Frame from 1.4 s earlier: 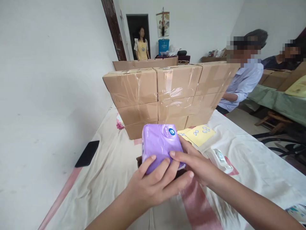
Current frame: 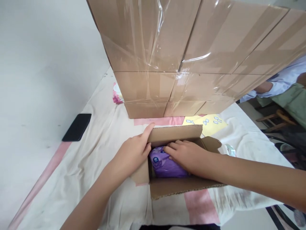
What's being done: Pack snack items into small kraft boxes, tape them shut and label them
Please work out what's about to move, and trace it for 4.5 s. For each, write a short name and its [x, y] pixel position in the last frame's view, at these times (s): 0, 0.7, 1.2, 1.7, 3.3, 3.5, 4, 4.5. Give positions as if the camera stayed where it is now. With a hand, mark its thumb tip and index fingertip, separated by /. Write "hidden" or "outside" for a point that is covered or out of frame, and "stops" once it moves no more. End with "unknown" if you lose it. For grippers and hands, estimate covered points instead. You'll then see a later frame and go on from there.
small kraft box: [179, 163] [179, 166] [180, 163] [180, 151] stops
purple soft pack: [167, 162] [175, 160] [176, 160] [176, 150] stops
left hand: [148, 143]/[154, 125] [147, 143]/[155, 125] [148, 142]/[156, 125] [137, 145]/[136, 129] [239, 197]/[258, 190] [242, 185]/[256, 167] [236, 168]/[234, 147] [234, 167]/[233, 148]
right hand: [171, 156]/[167, 154] [179, 150]/[172, 149] [180, 149]/[176, 152] [258, 157]/[231, 147] [250, 160]/[242, 164] [240, 158]/[239, 165] [243, 159]/[255, 171] [248, 173]/[257, 189]

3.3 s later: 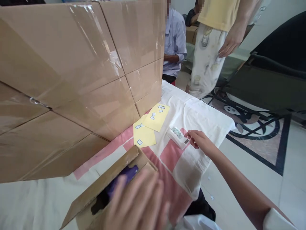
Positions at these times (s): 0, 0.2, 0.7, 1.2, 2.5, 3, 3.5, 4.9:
small kraft box: [109, 194] [109, 194] [109, 194] [109, 194] [109, 194] [109, 194] [105, 204] [116, 190]
strip of clear tape: hidden hidden hidden [190, 144] [197, 158] [163, 193] outside [113, 195]
left hand: [173, 198]/[179, 183] [189, 159]/[188, 140] [185, 142]/[176, 128] [184, 143]/[176, 129] [203, 171]/[202, 159] unknown
right hand: [187, 132]/[186, 138] [182, 134]/[185, 140] [183, 135]/[193, 139] [190, 144]/[201, 152] [196, 164]/[202, 171] [172, 190]/[175, 185] [125, 178]/[113, 175] [128, 178]/[118, 173]

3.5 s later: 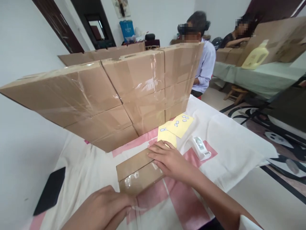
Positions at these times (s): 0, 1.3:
small kraft box: [140, 172] [145, 169]
strip of clear tape: [136, 203] [143, 172]
left hand: [130, 206]/[132, 216] [141, 171]/[136, 167]

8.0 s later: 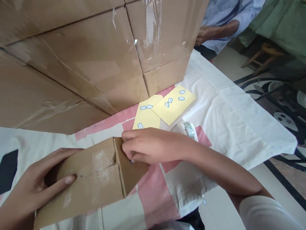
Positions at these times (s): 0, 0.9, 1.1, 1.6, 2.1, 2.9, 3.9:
small kraft box: [91, 181] [83, 182] [85, 180] [91, 176] [93, 176] [95, 181] [84, 189]
strip of clear tape: [98, 169] [69, 186] [70, 185] [74, 182] [76, 182] [79, 185] [67, 190]
blue-edged white label: [131, 161] [110, 165] [107, 164] [110, 160] [113, 159] [116, 166] [108, 172]
left hand: [75, 171]/[79, 155] [54, 177]/[64, 158] [55, 178]/[64, 160] [54, 178]/[65, 157] [53, 184]/[66, 157] [59, 182]/[70, 159] [53, 184]/[69, 161]
right hand: [136, 154]/[138, 160] [113, 164]/[117, 168] [106, 166]/[112, 163] [108, 160]/[113, 161] [107, 165]/[116, 159] [112, 172]/[115, 147] [105, 172]/[112, 151]

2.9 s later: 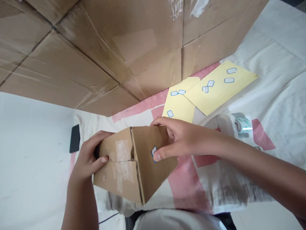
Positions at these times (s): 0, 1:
small kraft box: [135, 163] [128, 168]
strip of clear tape: [123, 163] [116, 166]
blue-edged white label: [154, 154] [148, 159]

